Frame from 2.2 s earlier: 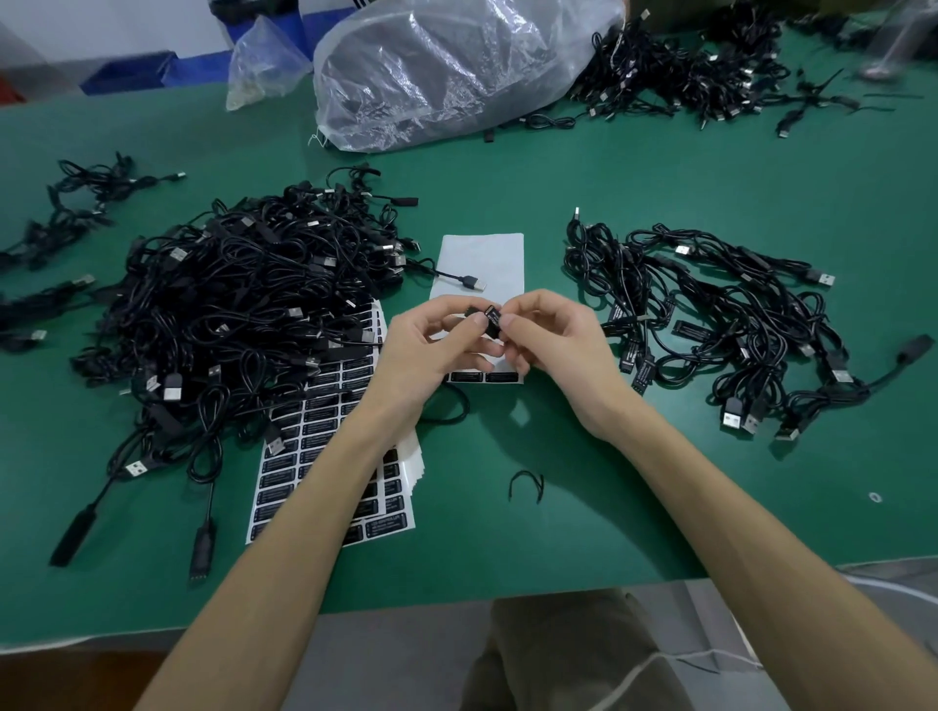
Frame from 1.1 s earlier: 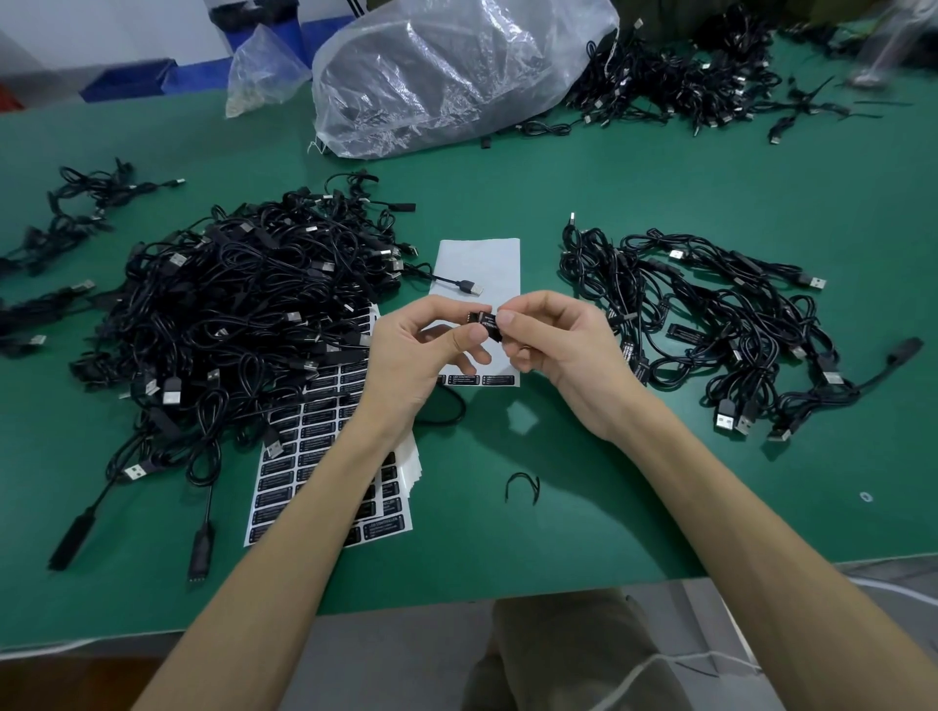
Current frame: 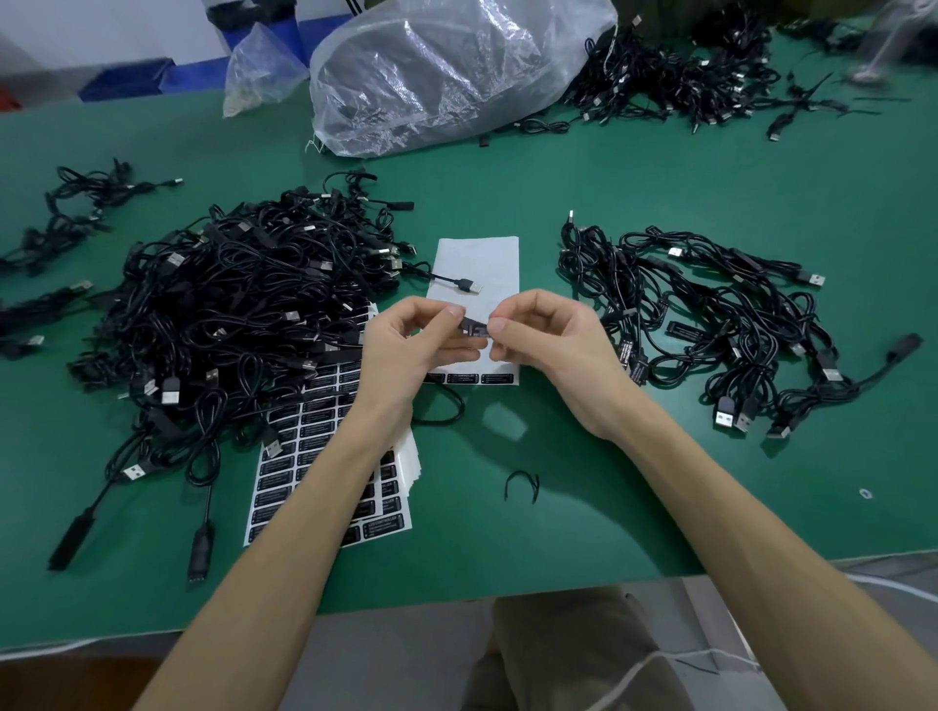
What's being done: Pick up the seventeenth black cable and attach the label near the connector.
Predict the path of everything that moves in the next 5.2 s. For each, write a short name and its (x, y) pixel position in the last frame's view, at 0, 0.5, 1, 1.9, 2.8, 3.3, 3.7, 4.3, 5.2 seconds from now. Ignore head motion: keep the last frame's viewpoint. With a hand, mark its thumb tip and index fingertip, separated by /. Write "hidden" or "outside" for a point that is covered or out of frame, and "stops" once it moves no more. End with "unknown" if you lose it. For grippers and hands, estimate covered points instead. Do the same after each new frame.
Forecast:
small black label: (475, 327) (492, 313) (493, 320) (488, 321) (488, 319) (484, 329) (477, 322) (479, 324) (477, 313)
left hand: (459, 313)/(459, 318) (479, 314)/(476, 315) (492, 330)/(483, 315) (490, 329)/(484, 315) (490, 325)/(486, 313) (468, 325)/(472, 322) (462, 316)/(464, 311) (468, 313)/(469, 305) (475, 315)/(474, 330)
right hand: (492, 329)/(495, 326) (504, 316)/(504, 315) (500, 321)/(501, 318) (496, 325)/(500, 321) (495, 326)/(501, 322) (494, 328)/(498, 323) (512, 323)/(506, 313) (496, 332)/(491, 329) (491, 333)/(498, 324)

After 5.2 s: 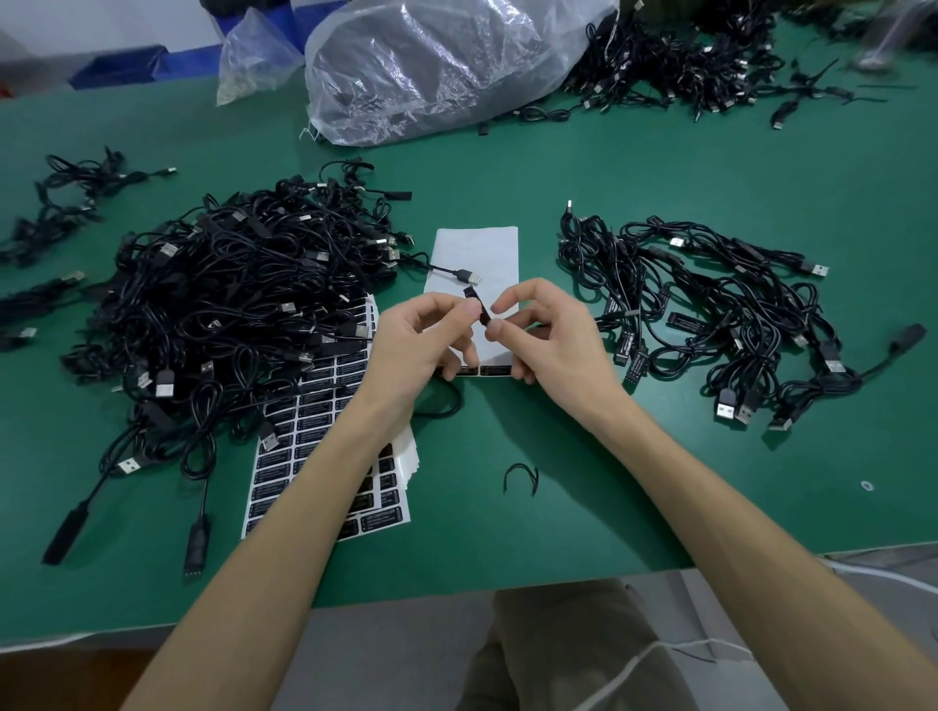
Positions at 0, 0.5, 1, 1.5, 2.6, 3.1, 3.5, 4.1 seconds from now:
black USB cable: (479, 309) (483, 302) (481, 303) (470, 314) (478, 328) stops
left hand: (474, 306)/(473, 321) (477, 306)/(483, 316) (465, 295)/(469, 303) (447, 299)/(453, 301) (464, 309)/(486, 307) (466, 310)/(488, 308) stops
right hand: (491, 324)/(497, 315) (491, 302)/(489, 314) (493, 315)/(497, 322) (487, 321)/(492, 326) (480, 330)/(486, 341) (480, 333)/(486, 346) stops

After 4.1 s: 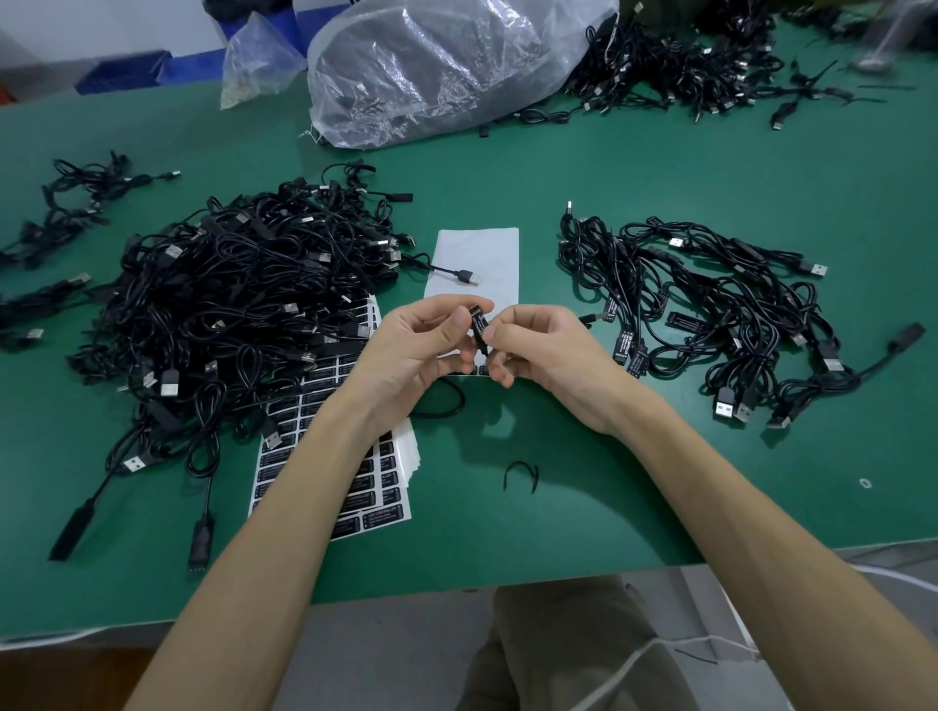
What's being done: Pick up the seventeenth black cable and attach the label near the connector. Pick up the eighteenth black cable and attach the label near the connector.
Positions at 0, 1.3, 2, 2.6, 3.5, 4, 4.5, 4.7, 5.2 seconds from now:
black USB cable: (481, 333) (481, 333) (480, 336) (476, 332) (474, 314) (477, 316) (546, 303) (539, 310) (533, 313)
small black label: (479, 321) (480, 320) (479, 325) (469, 324) (470, 308) (474, 311) (534, 288) (502, 295) (495, 300)
left hand: (472, 312)/(491, 309) (474, 313)/(489, 312) (481, 312)/(484, 315) (463, 303)/(469, 306) (484, 329)/(484, 315) (464, 309)/(481, 319) (437, 297)/(453, 287) (383, 320)/(404, 291) (363, 315)/(370, 313)
right hand: (482, 336)/(489, 349) (481, 338)/(485, 347) (479, 334)/(494, 351) (487, 335)/(481, 334) (487, 333)/(491, 334) (486, 318)/(491, 328) (559, 307)/(549, 296) (554, 315)/(554, 293) (530, 316)/(517, 306)

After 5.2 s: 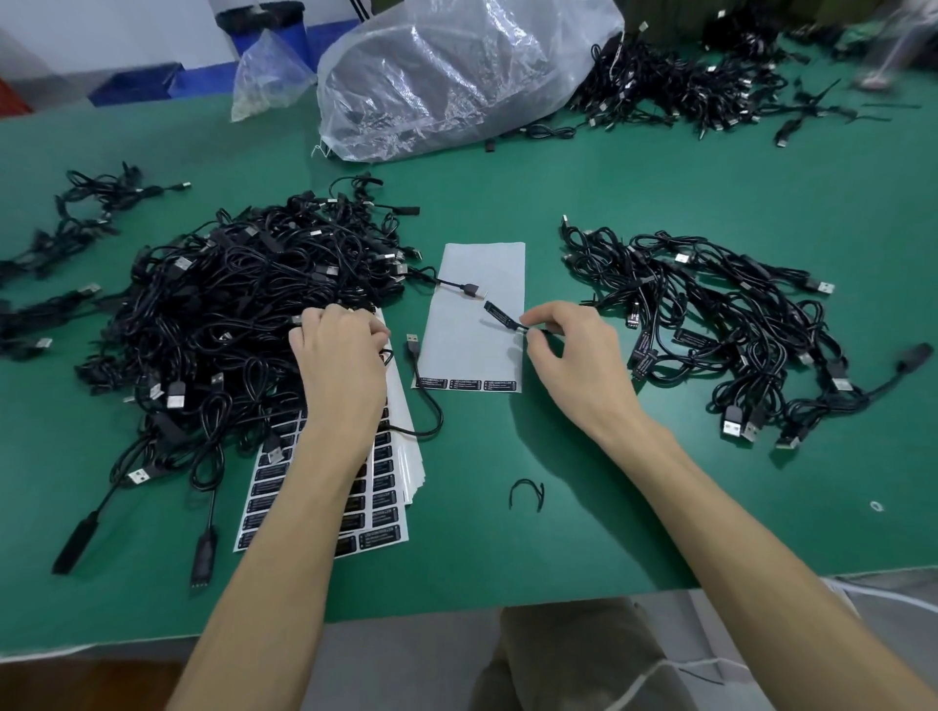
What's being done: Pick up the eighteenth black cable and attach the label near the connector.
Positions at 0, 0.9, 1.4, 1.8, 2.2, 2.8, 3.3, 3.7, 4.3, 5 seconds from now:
black USB cable: (539, 328) (516, 327) stops
black USB cable: (359, 334) (486, 316) (546, 285) (546, 284) (510, 316) (502, 320) (500, 321) (498, 317) (498, 314) (493, 321)
white label backing sheet: (475, 317) (475, 317) (475, 317) (475, 317) (475, 317) (484, 300) (487, 298) stops
left hand: (369, 329)/(376, 327) (540, 377)/(536, 378) (445, 324)/(449, 305) (453, 319)/(457, 321) (466, 334)/(484, 326) (480, 359)/(499, 330) (489, 366)/(485, 340) (472, 335)/(470, 349) (483, 342)/(492, 331) (479, 347)/(481, 341)
right hand: (536, 332)/(523, 321) (518, 302)/(488, 327) (562, 289)/(554, 295) (568, 293)/(555, 285) (505, 331)/(501, 290) (520, 317)/(517, 327) (517, 319)/(518, 331) (512, 318)/(515, 332) (516, 318)/(518, 332) (505, 325)/(509, 342)

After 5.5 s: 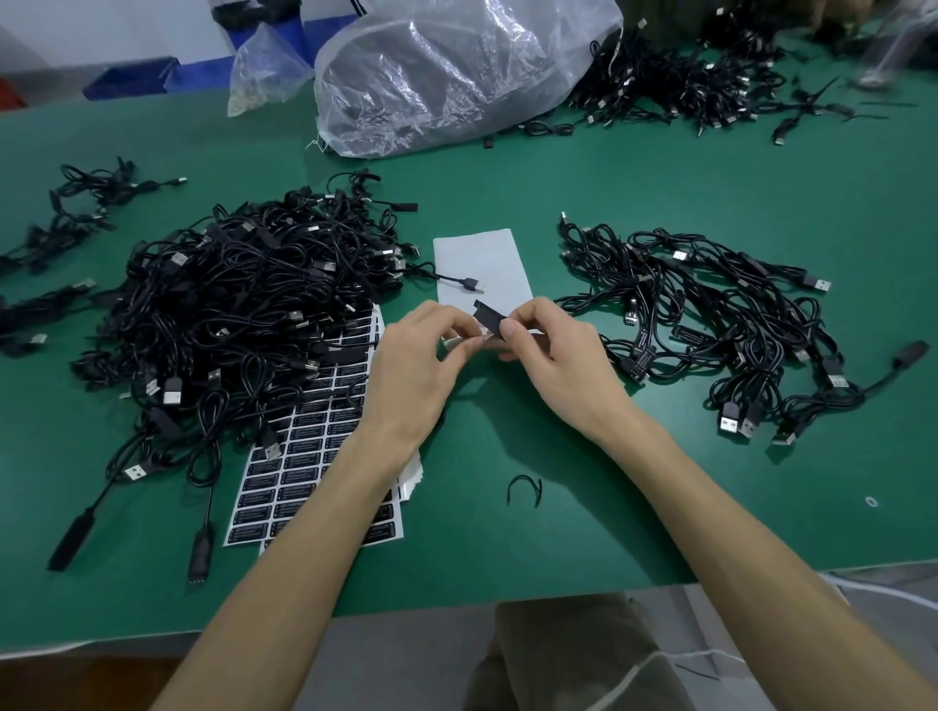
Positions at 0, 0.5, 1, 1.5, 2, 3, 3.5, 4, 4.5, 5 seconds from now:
black USB cable: (491, 318) (498, 328) (497, 336) (488, 346) (495, 334) (486, 344) (488, 357) (493, 359) stops
small black label: hidden (493, 320) (496, 332) (490, 329) (495, 321) (487, 322) (484, 337) stops
left hand: (480, 341)/(475, 337) (484, 319)/(490, 318) (485, 329)/(492, 321) (480, 332)/(485, 321) (483, 329)/(491, 315) (470, 315)/(488, 317) (478, 325)/(499, 332) (485, 332)/(504, 331) stops
right hand: (504, 323)/(506, 338) (499, 337)/(502, 344) (505, 331)/(501, 340) (497, 332)/(502, 338) (503, 328)/(502, 340) (492, 330)/(487, 344) (486, 344)/(489, 362) (488, 349)/(500, 369) (486, 353)/(490, 366) (487, 359)/(505, 373)

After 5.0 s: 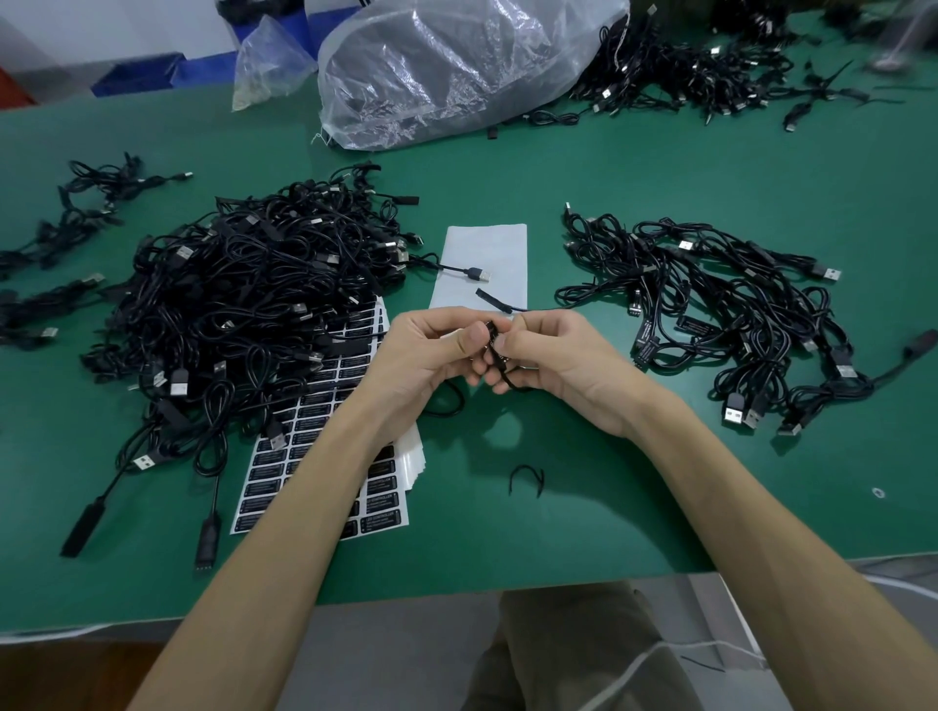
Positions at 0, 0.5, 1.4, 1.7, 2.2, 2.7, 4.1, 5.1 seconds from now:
black USB cable: (500, 303) (500, 303) (500, 303) (500, 303) (500, 303) (500, 303) (544, 309) (495, 322)
black USB cable: (495, 353) (495, 354) (492, 348) (493, 347) (494, 341) (505, 336) (645, 290) (637, 307)
left hand: (490, 329)/(510, 327) (492, 330)/(509, 326) (481, 316)/(492, 311) (482, 315)/(490, 311) (475, 311)/(488, 310) (491, 330)/(499, 328) (444, 309)/(455, 290) (480, 321)/(488, 329)
right hand: (489, 350)/(507, 363) (494, 353)/(490, 366) (497, 326)/(477, 349) (501, 321)/(480, 347) (501, 322)/(492, 333) (523, 316)/(512, 316) (601, 310)/(574, 292) (512, 327)/(505, 325)

